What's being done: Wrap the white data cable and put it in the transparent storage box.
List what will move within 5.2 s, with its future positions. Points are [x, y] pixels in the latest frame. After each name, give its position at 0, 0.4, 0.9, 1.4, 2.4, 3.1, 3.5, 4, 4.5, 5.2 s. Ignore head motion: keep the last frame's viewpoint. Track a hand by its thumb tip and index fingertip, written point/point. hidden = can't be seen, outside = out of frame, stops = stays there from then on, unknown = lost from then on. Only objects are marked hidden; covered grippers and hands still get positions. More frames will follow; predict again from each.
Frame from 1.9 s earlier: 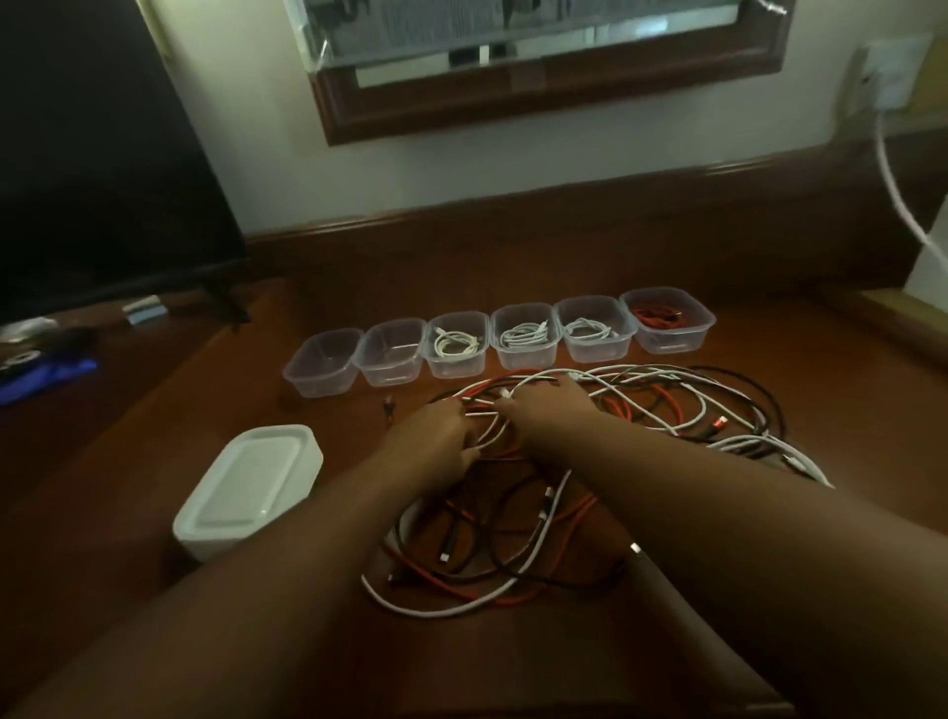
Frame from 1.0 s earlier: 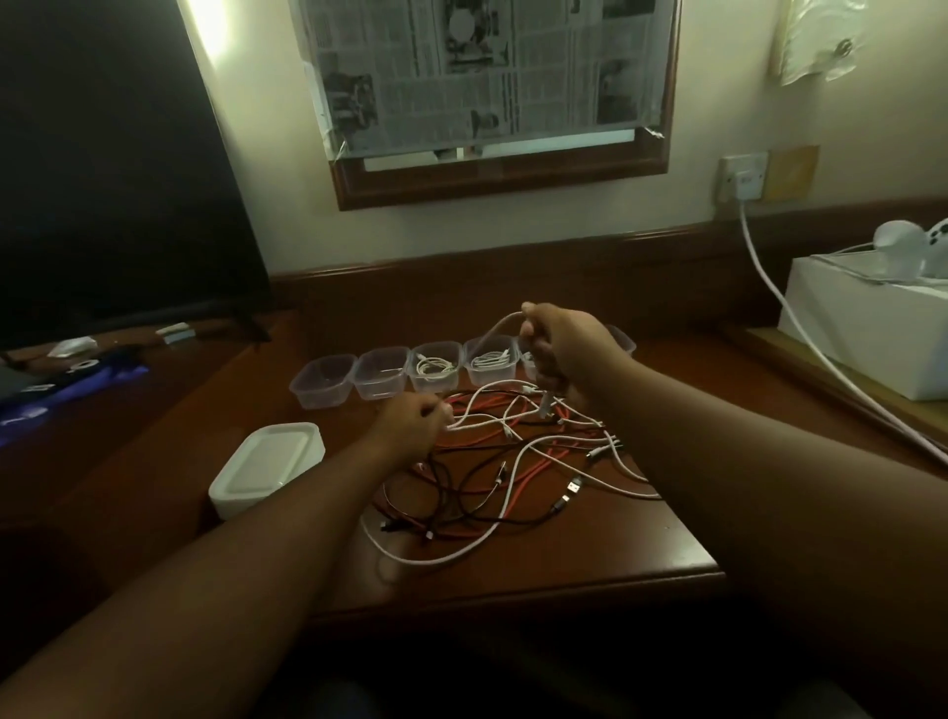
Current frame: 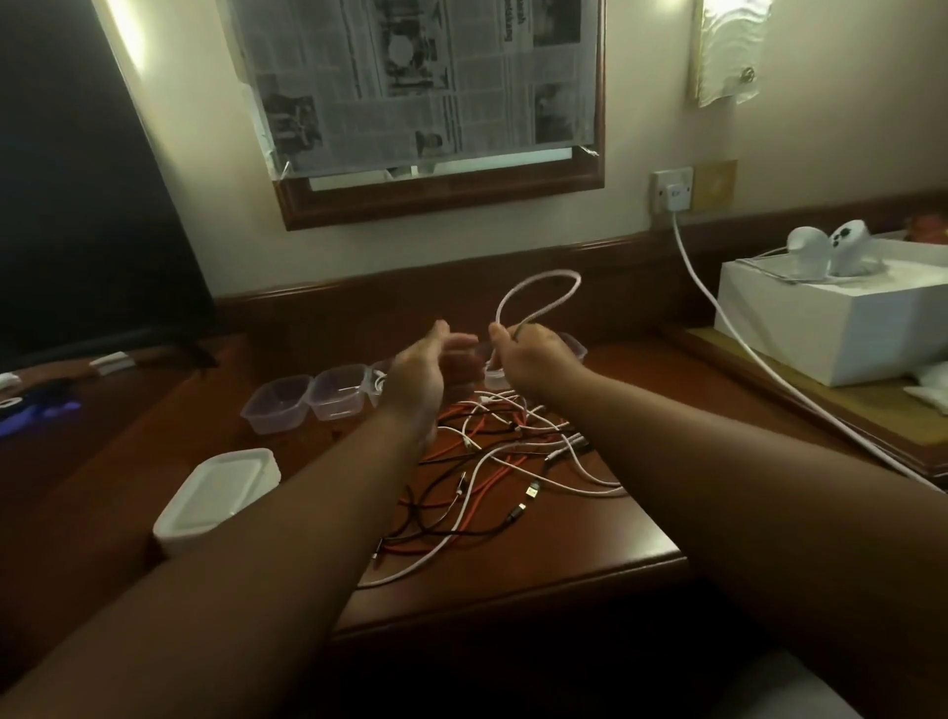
white data cable: [530, 289] [560, 347] [581, 320] [557, 313] [497, 268] [486, 449] [487, 425] [474, 463] [444, 490] [464, 578]
left hand: [441, 329]/[477, 348] [552, 407]/[553, 405] [535, 346]/[532, 342] [540, 323]/[549, 291] [402, 360]/[424, 378] [376, 305]/[409, 303] [330, 273]/[362, 240] [288, 296]/[313, 255] [357, 308]/[400, 298] [397, 364]/[430, 375]
right hand: [493, 321]/[492, 364] [576, 286]/[554, 314] [537, 384]/[555, 360] [521, 340]/[513, 353] [482, 379]/[491, 353] [526, 441]/[546, 447] [445, 322]/[432, 385] [387, 362]/[345, 483] [415, 336]/[440, 346] [382, 333]/[344, 346]

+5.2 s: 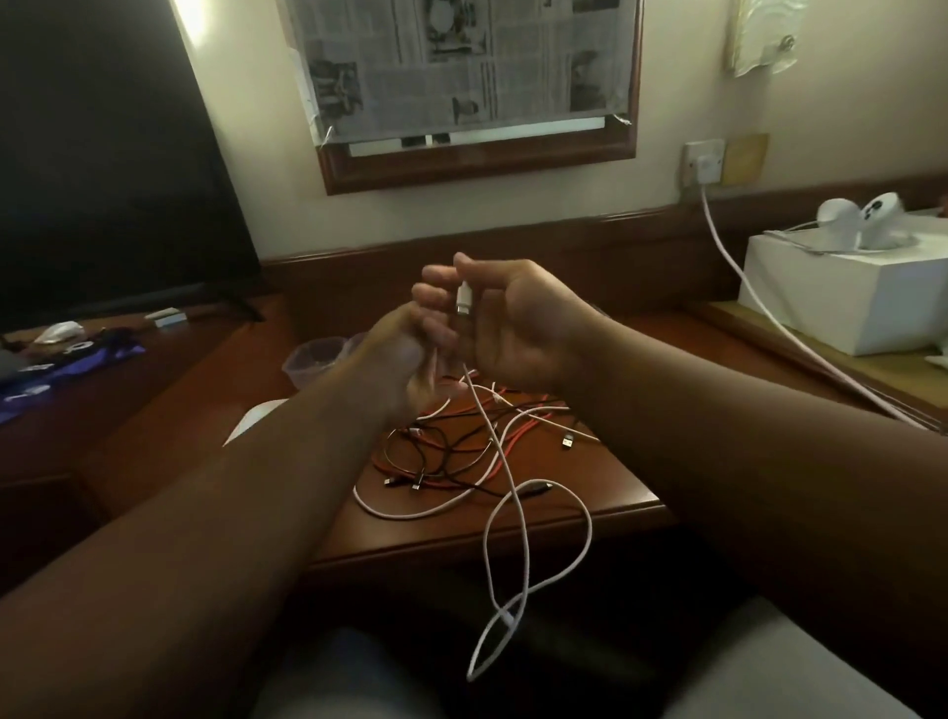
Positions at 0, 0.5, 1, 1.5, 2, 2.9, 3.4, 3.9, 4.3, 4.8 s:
white data cable: [512, 486] [426, 475] [498, 235] [507, 251] [473, 342] [531, 303] [472, 351] [496, 338] [496, 344] [489, 358]
left hand: [451, 303]/[482, 312] [434, 320]/[435, 326] [477, 326]/[487, 320] [469, 336]/[481, 352] [461, 325]/[467, 328] [497, 366]/[499, 373] [496, 351]/[482, 325] [507, 332]/[498, 357] [506, 336]/[491, 361] [479, 325]/[487, 355]
right hand: [447, 266]/[415, 275] [440, 320]/[463, 372] [455, 267]/[471, 283] [516, 205]/[483, 242] [480, 291]/[502, 335] [504, 311]/[507, 328] [482, 335]/[476, 355] [493, 307]/[498, 352] [514, 311]/[501, 351] [491, 338]/[481, 354]

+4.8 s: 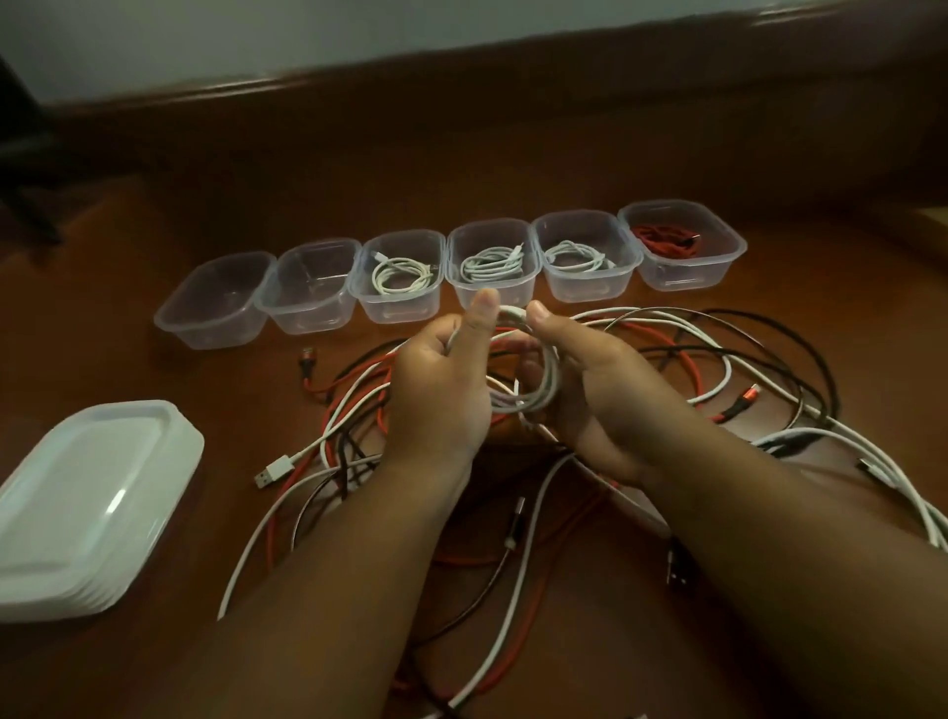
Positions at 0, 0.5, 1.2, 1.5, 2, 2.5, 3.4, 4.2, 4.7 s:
white data cable: [514, 359] [531, 367] [547, 364] [547, 359] [553, 340] [547, 343] [571, 334] [540, 338] [506, 340]
left hand: [494, 286]/[508, 341] [531, 304]/[527, 361] [513, 305]/[510, 306] [501, 305]/[520, 307] [534, 328]/[528, 291] [570, 387]/[558, 318] [515, 332]/[530, 316] [512, 336]/[518, 306] [483, 320]/[461, 296]
right hand: [520, 313]/[496, 347] [545, 297]/[537, 353] [563, 287]/[582, 337] [570, 279]/[583, 337] [569, 275]/[564, 336] [564, 281]/[571, 346] [605, 268]/[606, 319] [574, 282]/[544, 327] [554, 319]/[534, 340]

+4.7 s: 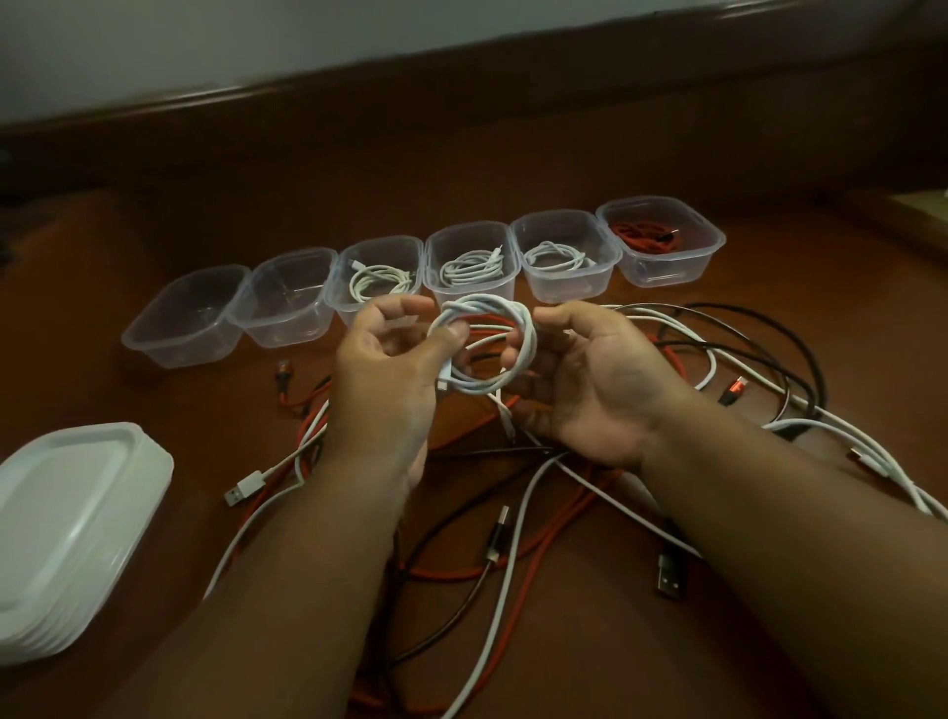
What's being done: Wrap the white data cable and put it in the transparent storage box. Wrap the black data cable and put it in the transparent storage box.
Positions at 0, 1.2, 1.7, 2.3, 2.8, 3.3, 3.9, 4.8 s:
white data cable: [483, 342] [350, 297] [267, 279] [305, 291] [286, 301] stops
black data cable: [437, 526] [437, 526] [437, 526] [437, 526] [437, 526] [437, 526] [425, 553] [872, 374]
left hand: [458, 323]/[433, 298] [317, 273]/[315, 261] [235, 271]/[241, 272] [287, 273]/[276, 269] [355, 402]/[335, 408] [305, 448]/[292, 433] [477, 385]/[451, 330] [678, 329]/[673, 351]
right hand: [531, 318]/[510, 341] [407, 349]/[420, 362] [367, 420]/[377, 364] [377, 407]/[376, 364] [382, 411]/[385, 380] [446, 434]/[459, 418] [436, 205]/[415, 284] unknown

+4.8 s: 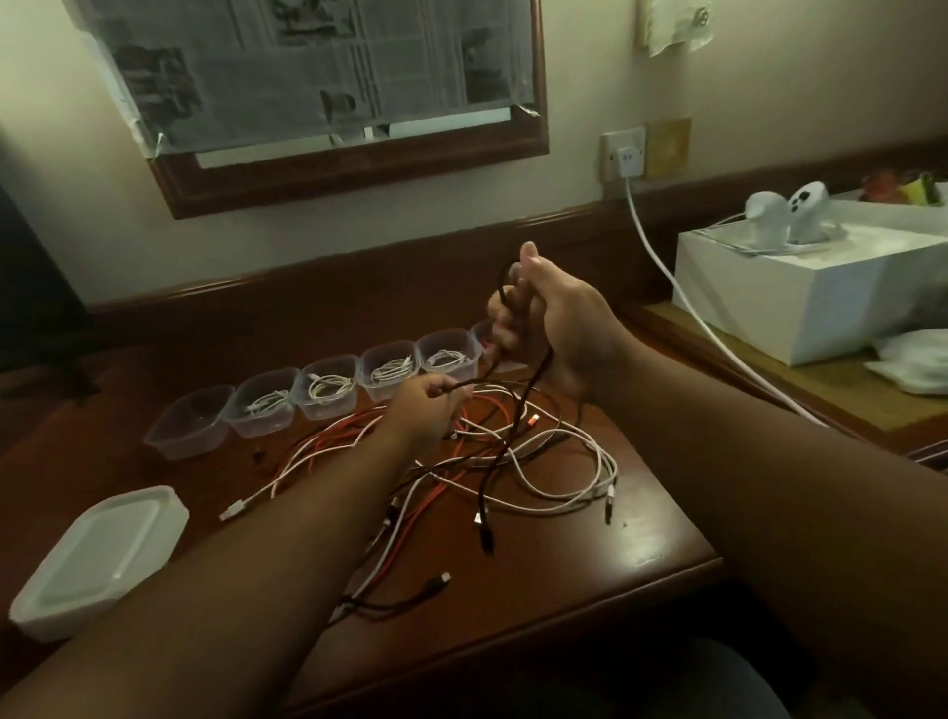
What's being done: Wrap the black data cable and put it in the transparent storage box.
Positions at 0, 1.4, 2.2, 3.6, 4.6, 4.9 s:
black data cable: [518, 393] [491, 383] [506, 498] [297, 598] [388, 355] [273, 508]
left hand: [468, 387]/[468, 398] [441, 496]/[453, 535] [322, 545]/[324, 562] [292, 449]/[310, 510] [343, 530]/[369, 552] [275, 502]/[309, 516]
right hand: [517, 250]/[501, 287] [527, 286]/[505, 294] [416, 460]/[421, 473] [227, 379]/[253, 448] [331, 368]/[357, 409] [331, 343]/[307, 488]

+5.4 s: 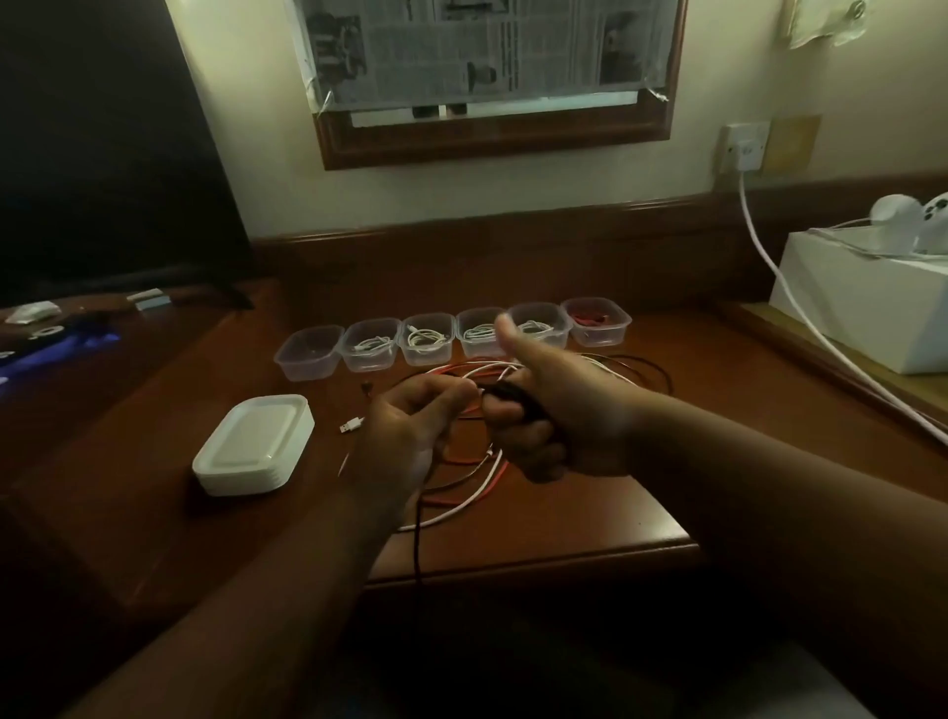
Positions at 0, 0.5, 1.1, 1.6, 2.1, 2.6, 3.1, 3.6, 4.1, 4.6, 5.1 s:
black data cable: [511, 397] [524, 374] [520, 350] [523, 352] [524, 364] [504, 383] [518, 350] [518, 342] [517, 327] [525, 347] [530, 336]
left hand: [476, 385]/[480, 396] [502, 405]/[509, 408] [499, 384]/[516, 418] [495, 366]/[535, 379] [495, 360]/[525, 353] [469, 345]/[502, 338] [492, 341]/[512, 333] [492, 327]/[512, 328] [501, 325]/[505, 308] [488, 344]/[497, 348] [502, 350]/[508, 348]
right hand: [497, 319]/[517, 412] [478, 381]/[511, 426] [552, 287]/[566, 341] [531, 304]/[569, 353] [525, 317]/[553, 376] [510, 342]/[504, 364] [541, 311]/[523, 325] [529, 312]/[529, 326] [537, 308]/[534, 319] [534, 327]/[534, 338] [555, 324]/[541, 340]

